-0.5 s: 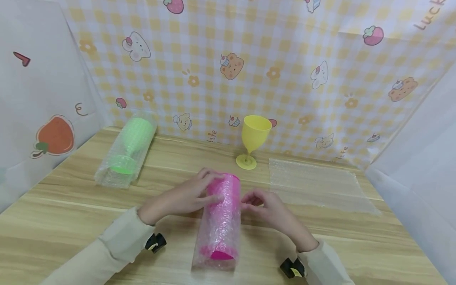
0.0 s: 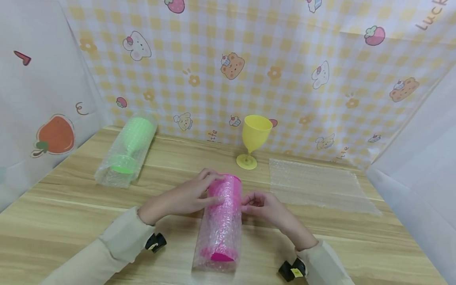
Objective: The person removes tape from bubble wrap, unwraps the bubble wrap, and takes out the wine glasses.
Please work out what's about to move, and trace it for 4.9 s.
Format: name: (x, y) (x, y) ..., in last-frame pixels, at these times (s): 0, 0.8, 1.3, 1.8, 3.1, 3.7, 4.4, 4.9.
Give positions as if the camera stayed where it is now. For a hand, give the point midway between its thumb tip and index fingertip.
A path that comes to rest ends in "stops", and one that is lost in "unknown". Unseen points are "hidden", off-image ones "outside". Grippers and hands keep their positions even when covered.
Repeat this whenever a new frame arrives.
clear bubble wrap sheet: (219, 226) (219, 226) (221, 226) (222, 226) (221, 228) (221, 228) (210, 230) (200, 229)
left hand: (222, 189) (222, 190) (221, 190) (223, 190) (239, 203) (235, 201) (193, 195) (165, 202)
right hand: (239, 210) (240, 208) (244, 206) (248, 202) (249, 202) (243, 199) (234, 200) (234, 200)

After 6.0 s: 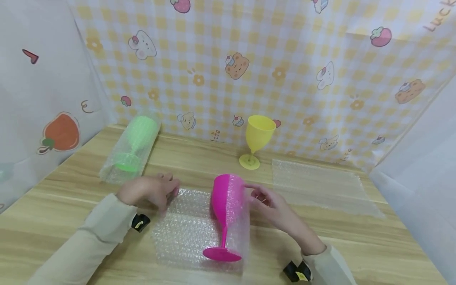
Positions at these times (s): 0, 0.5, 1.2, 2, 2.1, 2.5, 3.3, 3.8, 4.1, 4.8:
pink plastic wine glass: (227, 209) (227, 209) (227, 209) (227, 209) (227, 209) (227, 209) (226, 211) (230, 213) (235, 214) (243, 208)
clear bubble wrap sheet: (204, 230) (214, 231) (223, 233) (223, 235) (223, 236) (224, 235) (228, 236) stops
left hand: (164, 210) (165, 210) (165, 209) (165, 210) (165, 211) (181, 210) (215, 247) (222, 250) (227, 253) (235, 244)
right hand: (244, 194) (261, 188) (282, 210) (282, 219) stops

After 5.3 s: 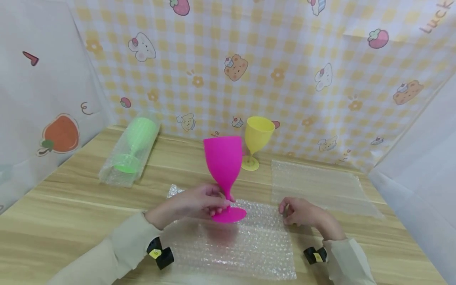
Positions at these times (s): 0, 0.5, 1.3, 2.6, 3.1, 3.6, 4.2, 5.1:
pink plastic wine glass: (225, 173) (203, 162) (218, 157) (225, 140) (228, 135) stops
left hand: (227, 205) (210, 178) (210, 182) (215, 177) (216, 170) (215, 168) (215, 169) (168, 195)

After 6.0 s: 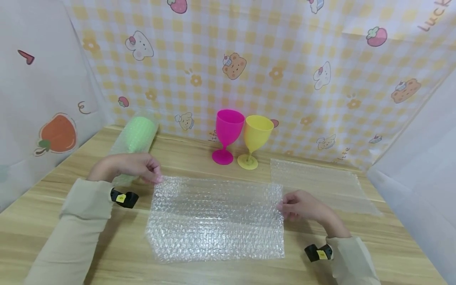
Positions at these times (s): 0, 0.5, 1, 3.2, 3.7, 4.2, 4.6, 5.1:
clear bubble wrap sheet: (217, 219) (227, 202) (231, 196) (323, 187) (321, 187) stops
left hand: (155, 182) (163, 169) (170, 163) (191, 176) (187, 172) (164, 146) (134, 139) (125, 141)
right hand: (278, 211) (284, 196) (283, 194) (374, 204) (379, 200) (370, 188) (337, 185) (311, 203)

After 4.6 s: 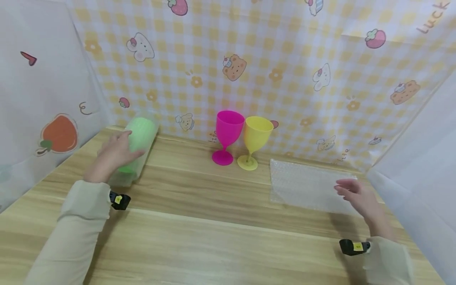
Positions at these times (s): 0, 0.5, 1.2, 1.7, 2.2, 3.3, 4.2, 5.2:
green wine glass in bubble wrap: (134, 148) (133, 148) (148, 159) (161, 174) (195, 193) (206, 202) (201, 201) (231, 219)
left hand: (134, 140) (126, 142) (145, 151) (153, 164) (191, 180) (201, 187) (201, 180) (229, 194)
right hand: (336, 186) (310, 204) (309, 201) (310, 200) (310, 201) (308, 200) (309, 200) (267, 191)

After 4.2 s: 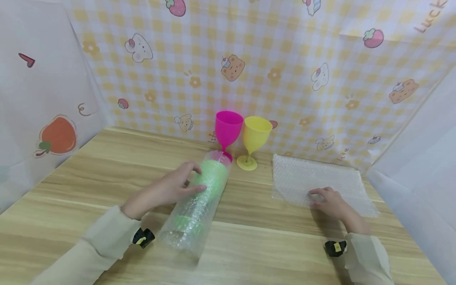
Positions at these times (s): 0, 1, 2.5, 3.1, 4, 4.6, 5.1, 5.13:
green wine glass in bubble wrap: (199, 201) (230, 220) (230, 226) stops
left hand: (201, 181) (228, 194) (235, 189) (238, 193) (238, 194) (238, 194) (246, 202) (247, 203)
right hand: (309, 200) (266, 191) (248, 207) (254, 201) (252, 201) (259, 195) (260, 189) (260, 189)

